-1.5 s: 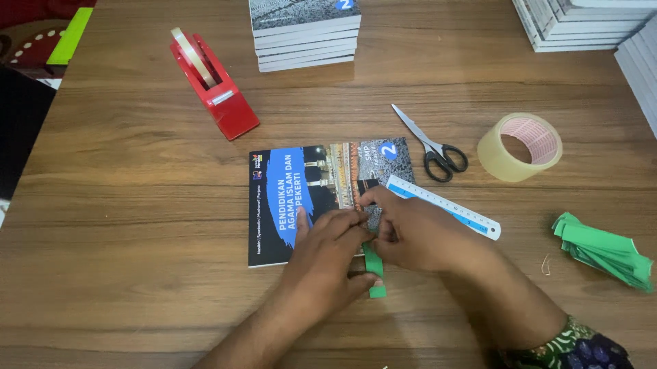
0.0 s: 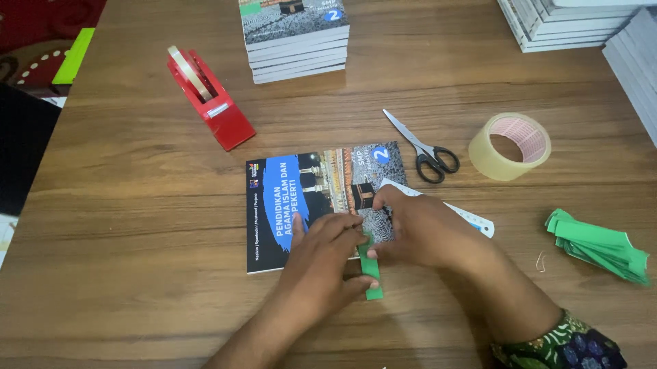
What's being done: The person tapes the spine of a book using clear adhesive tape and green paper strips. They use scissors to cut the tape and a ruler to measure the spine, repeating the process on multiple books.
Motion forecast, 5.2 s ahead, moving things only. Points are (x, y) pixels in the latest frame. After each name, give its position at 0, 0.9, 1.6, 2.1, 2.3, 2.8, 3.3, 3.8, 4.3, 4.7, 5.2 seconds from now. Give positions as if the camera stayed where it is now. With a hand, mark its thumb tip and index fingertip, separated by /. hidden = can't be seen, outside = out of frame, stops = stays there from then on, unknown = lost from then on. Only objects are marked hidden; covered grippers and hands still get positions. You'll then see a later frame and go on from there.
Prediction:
wide roll of clear tape: (510, 147) (503, 135) (378, 234) (387, 227) (389, 225) (378, 250) (384, 242) (384, 238) (387, 241) (386, 238) (371, 242)
green paper strip: (370, 266) (390, 308) stops
left hand: (372, 287)/(366, 243) (365, 248)/(358, 215) (371, 275)/(348, 209) (371, 268)/(367, 251) (369, 270)/(367, 263) (368, 284)/(349, 215) (372, 273)/(357, 242) (385, 287)/(355, 208) (375, 274)/(373, 236) (391, 291)/(354, 205) (342, 248)/(353, 225)
right hand: (376, 258)/(379, 212) (493, 172)/(510, 150) (389, 282)/(388, 263) (392, 274)/(388, 258) (390, 275)/(389, 260) (389, 298)/(389, 284) (398, 287)/(394, 274) (405, 283)/(389, 250) (413, 277)/(390, 243) (408, 277)/(382, 248) (398, 288)/(375, 265)

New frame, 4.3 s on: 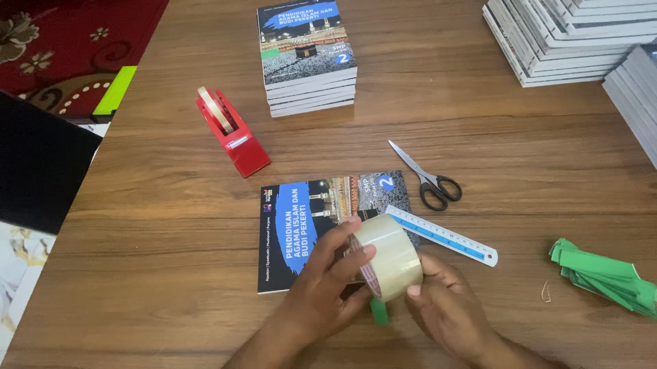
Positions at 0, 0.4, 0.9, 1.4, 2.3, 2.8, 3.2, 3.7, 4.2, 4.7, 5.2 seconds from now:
wide roll of clear tape: (386, 256) (384, 253) (371, 256) (387, 242) (387, 240) (388, 238) (390, 239) (391, 239) (394, 241) (395, 244) (395, 238)
left hand: (376, 288)/(372, 250) (389, 303)/(355, 222) (344, 261)/(358, 241) (384, 293)/(377, 261) (371, 278)/(366, 261) (358, 269)/(355, 258) (358, 270)/(356, 258) (358, 269)/(352, 256) (357, 269)/(353, 260) stops
right hand: (413, 292)/(391, 259) (407, 292)/(382, 263) (396, 301)/(374, 278) (408, 285)/(393, 251) (396, 286)/(387, 241) (391, 286)/(386, 243) (391, 290)/(387, 248) (389, 291)/(386, 248) (385, 298)/(386, 254) (384, 299)/(386, 260) (389, 294)/(384, 254)

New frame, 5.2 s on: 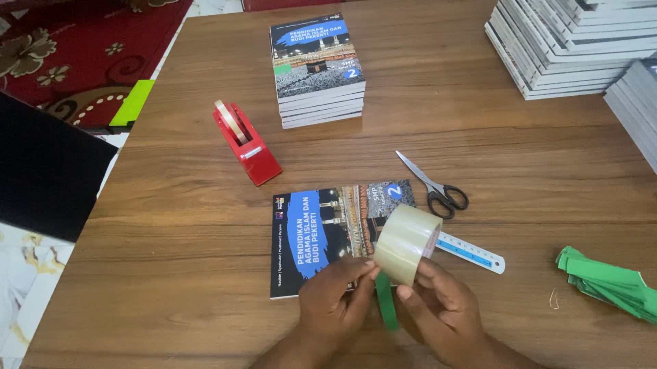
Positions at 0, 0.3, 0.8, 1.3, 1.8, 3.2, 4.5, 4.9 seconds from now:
wide roll of clear tape: (408, 244) (403, 245) (378, 253) (392, 262) (394, 253) (397, 276) (394, 324) (378, 313)
left hand: (375, 276)/(370, 266) (368, 275)/(365, 270) (368, 291)/(366, 293) (384, 294)/(382, 290) (391, 291)/(377, 256) (395, 302)/(387, 311) (381, 312)/(379, 310) (352, 279)/(353, 276)
right hand: (402, 298)/(397, 259) (401, 300)/(393, 259) (399, 294)/(390, 260) (405, 292)/(406, 281) (414, 283)/(413, 249) (406, 309)/(405, 301) (403, 315)/(406, 315) (399, 357)/(420, 299)

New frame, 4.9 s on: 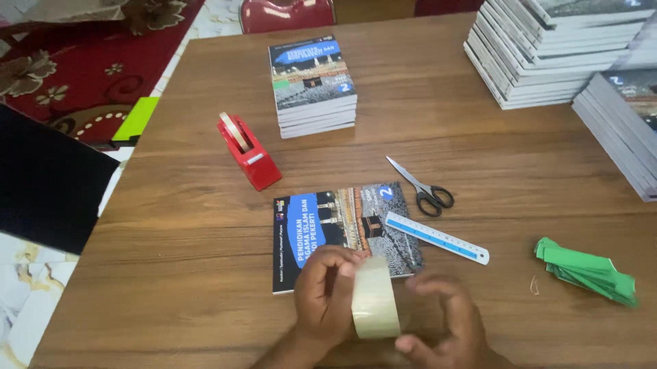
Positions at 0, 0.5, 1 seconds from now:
wide roll of clear tape: (375, 299) (395, 314) (389, 308)
left hand: (351, 269)/(352, 267) (376, 285)/(371, 281) (370, 280)/(366, 279)
right hand: (396, 343)/(413, 289) (391, 353)/(383, 329) (388, 352)/(384, 321)

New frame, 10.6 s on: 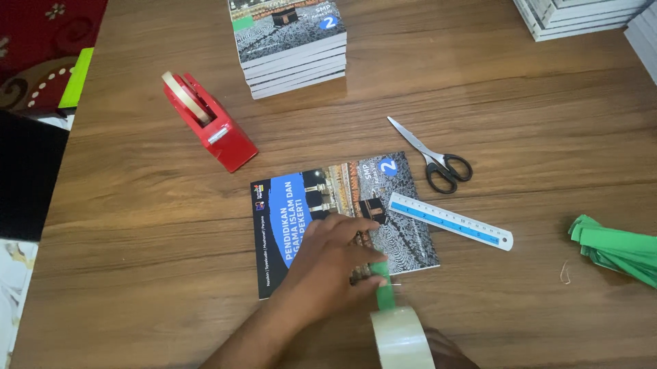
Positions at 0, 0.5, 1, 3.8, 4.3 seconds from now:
textbook with blue and black cover: (341, 222) (341, 222) (342, 212) (362, 288) (362, 288)
green paper strip: (384, 290) (384, 290) (384, 274) (378, 267) (378, 267)
white and blue ruler: (451, 221) (451, 221) (463, 212) stops
left hand: (380, 285)/(383, 261) (356, 306)/(375, 243) (344, 275)/(344, 257) (346, 302)/(377, 242) (348, 288)/(381, 260)

